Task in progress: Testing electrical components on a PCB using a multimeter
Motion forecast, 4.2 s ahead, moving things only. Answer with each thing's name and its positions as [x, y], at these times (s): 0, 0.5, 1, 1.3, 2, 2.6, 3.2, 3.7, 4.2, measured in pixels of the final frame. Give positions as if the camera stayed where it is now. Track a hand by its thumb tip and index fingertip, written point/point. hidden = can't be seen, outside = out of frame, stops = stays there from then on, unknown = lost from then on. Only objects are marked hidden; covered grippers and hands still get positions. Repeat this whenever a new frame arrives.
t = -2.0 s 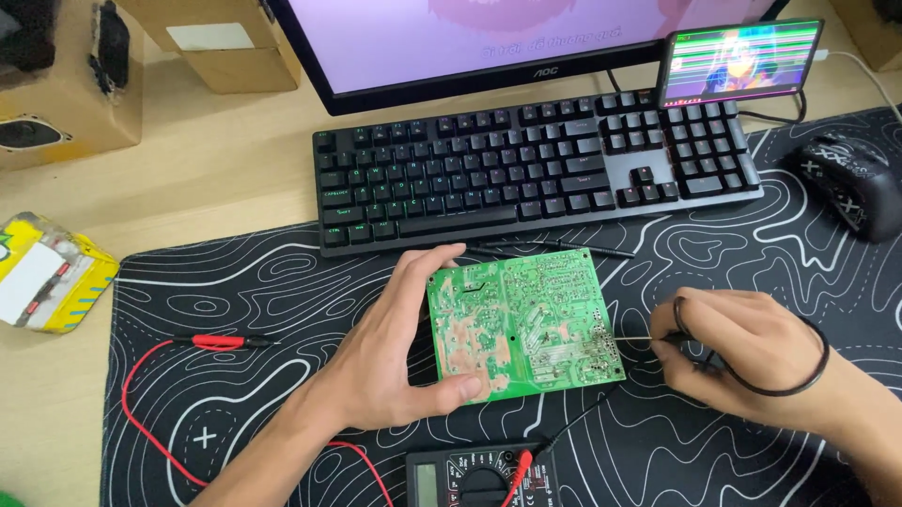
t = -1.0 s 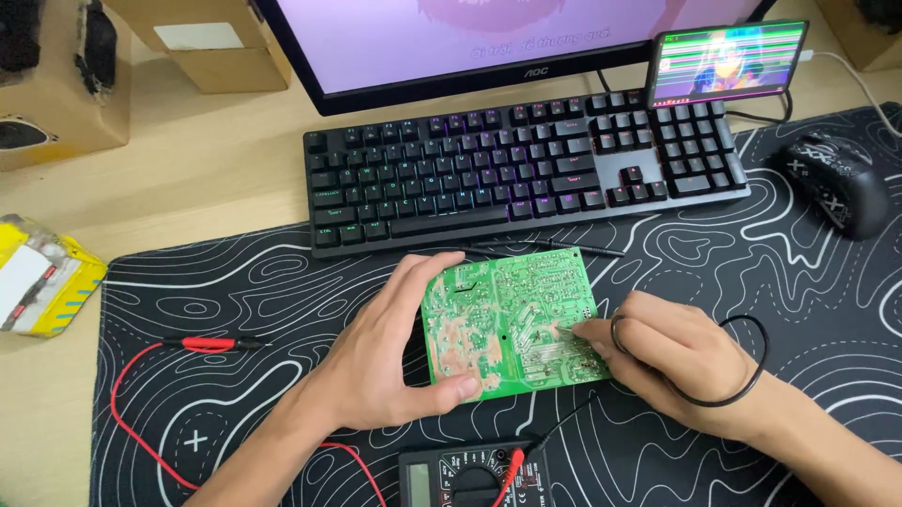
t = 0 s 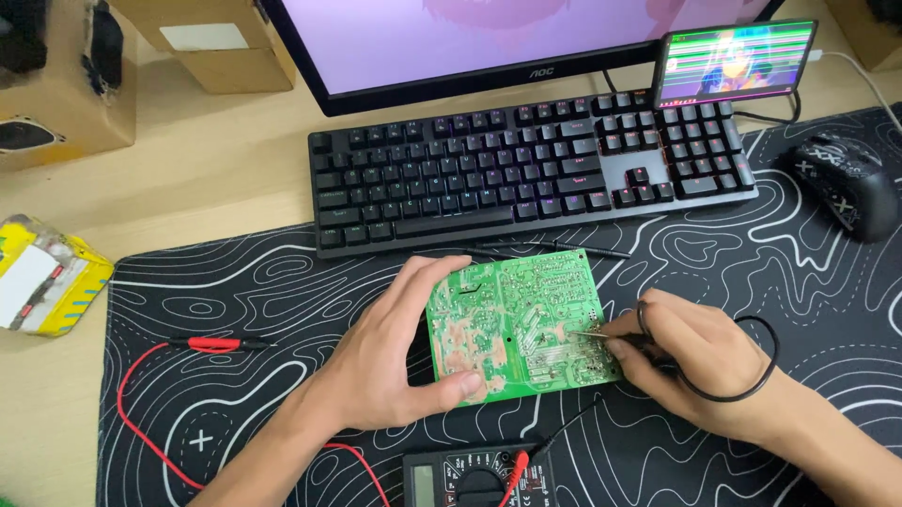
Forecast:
black multimeter probe: [636, 341] [654, 337] [652, 346] [651, 352] [648, 340] [642, 344] [645, 336] stops
right hand: [615, 349]/[618, 337] [629, 342]/[640, 334] [635, 344]/[653, 349] [629, 350]/[651, 357] [626, 341]/[641, 337] [625, 345]/[605, 326] [621, 340]/[636, 336] [627, 339]/[644, 337] [623, 336]/[636, 330]

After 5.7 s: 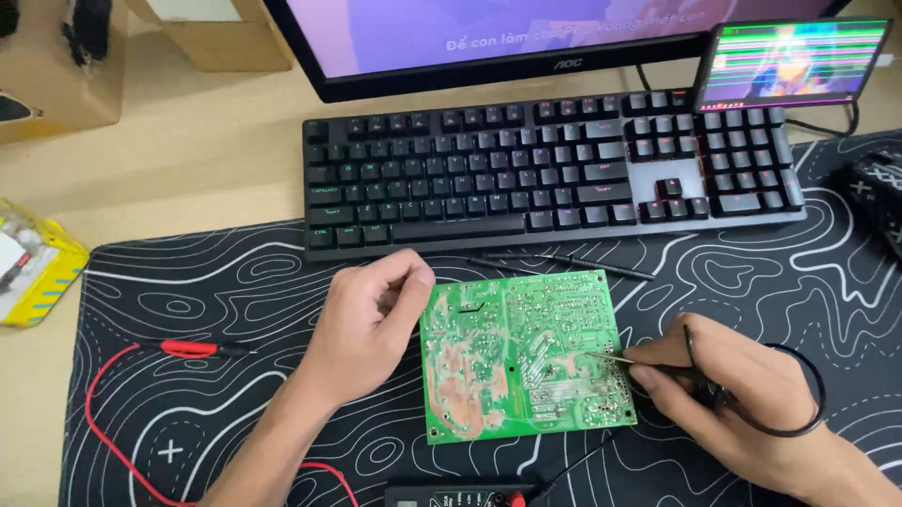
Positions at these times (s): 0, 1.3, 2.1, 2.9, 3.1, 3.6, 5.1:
right hand: [641, 380]/[649, 357] [647, 368]/[632, 344] [649, 366]/[639, 345] [648, 359]/[661, 370] [647, 359]/[668, 374] [649, 357]/[677, 371] [647, 356]/[667, 371]

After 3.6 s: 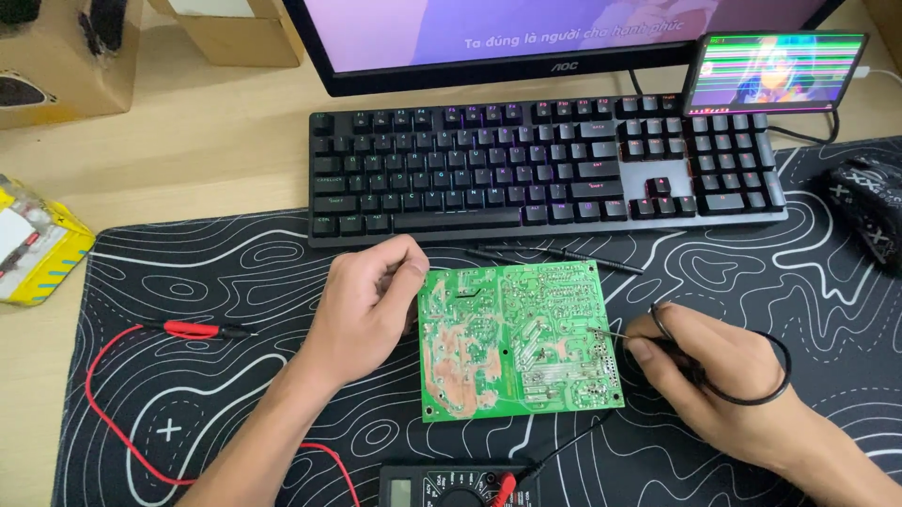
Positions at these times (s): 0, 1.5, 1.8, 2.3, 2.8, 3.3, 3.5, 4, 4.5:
black multimeter probe: [664, 346] [660, 345] [661, 344] [659, 351] [668, 345] [669, 349] [669, 350] [670, 357] [675, 362]
right hand: [639, 346]/[665, 359] [637, 345]/[655, 360] [638, 345]/[656, 360] [633, 351]/[670, 372] [645, 347]/[624, 324] [647, 343]/[619, 323] [645, 341]/[622, 322] [649, 341]/[636, 339] [654, 343]/[639, 344]

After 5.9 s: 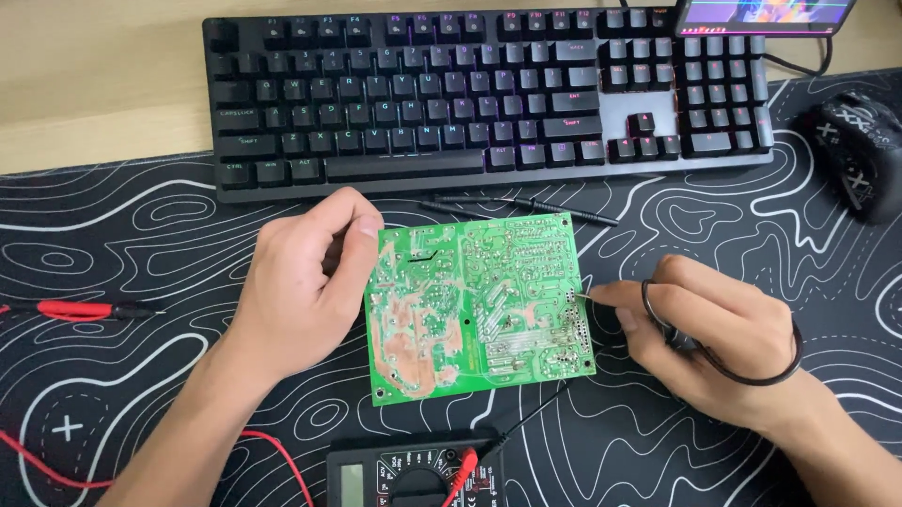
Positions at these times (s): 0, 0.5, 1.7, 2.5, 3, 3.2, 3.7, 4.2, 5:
black multimeter probe: [648, 317] [651, 324] [622, 259] [622, 242] [618, 234] [615, 234] [613, 234] [609, 236] [605, 237]
red multimeter probe with black clip: [77, 310] [77, 310] [77, 310] [77, 310] [83, 312] [105, 293] [281, 239] [269, 234] [252, 230]
left hand: [369, 223]/[365, 257] [369, 223]/[366, 257] [373, 222]/[370, 261] [370, 221]/[367, 259] [129, 328]/[115, 264] [148, 308]/[136, 309] [298, 251]/[306, 227] [292, 220]/[313, 234] [397, 249]/[407, 258]
right hand: [628, 299]/[610, 297] [630, 302]/[615, 302] [600, 244]/[568, 244] [601, 248]/[596, 233] [604, 237]/[604, 227] [604, 235]/[604, 225] [598, 235]/[600, 229] [593, 238]/[593, 236] [589, 239]/[593, 242]

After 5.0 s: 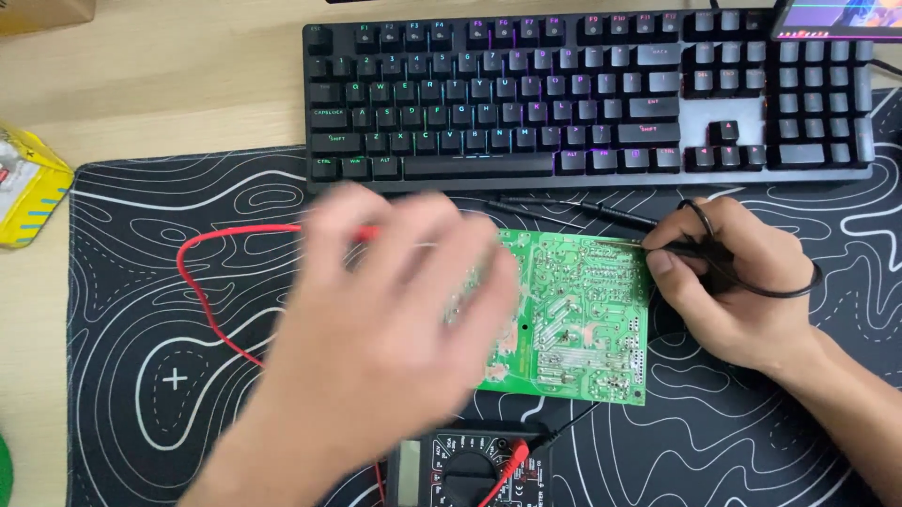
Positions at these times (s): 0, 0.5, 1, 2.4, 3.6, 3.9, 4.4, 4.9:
black multimeter probe: [676, 249] [676, 250] [677, 251] [703, 255] [707, 255] [715, 256] [700, 254] [711, 247]
red multimeter probe with black clip: [368, 232] [372, 234] [371, 235] [386, 253] [356, 238] [359, 239] stops
left hand: [482, 253]/[489, 262] [477, 271]/[487, 287] [485, 279]/[486, 294] [431, 249]/[451, 238] [419, 242]/[445, 238] [434, 252]/[452, 243] [424, 244]/[455, 240] [426, 246]/[456, 244]
right hand: [660, 250]/[663, 253] [660, 250]/[662, 251] [660, 251]/[663, 254] [674, 243]/[658, 262] [687, 243]/[670, 253] [694, 239]/[682, 254] [678, 240]/[657, 248] [689, 231]/[670, 241]

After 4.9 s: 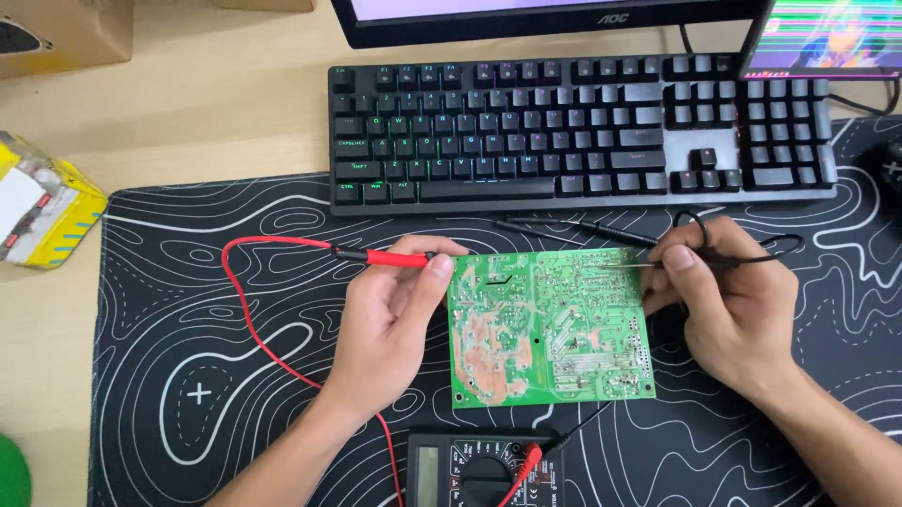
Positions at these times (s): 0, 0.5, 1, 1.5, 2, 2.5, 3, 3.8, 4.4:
black multimeter probe: [695, 262] [687, 266] [679, 263] [682, 266] [684, 263] [684, 265] [692, 275] [690, 276] [679, 297]
right hand: [675, 248]/[659, 257] [656, 263]/[650, 264] [645, 267]/[653, 265] [648, 265]/[659, 253] [649, 262]/[659, 262] [650, 264]/[658, 266] [653, 275]/[661, 278] [653, 275]/[661, 277] [642, 299]/[651, 299]

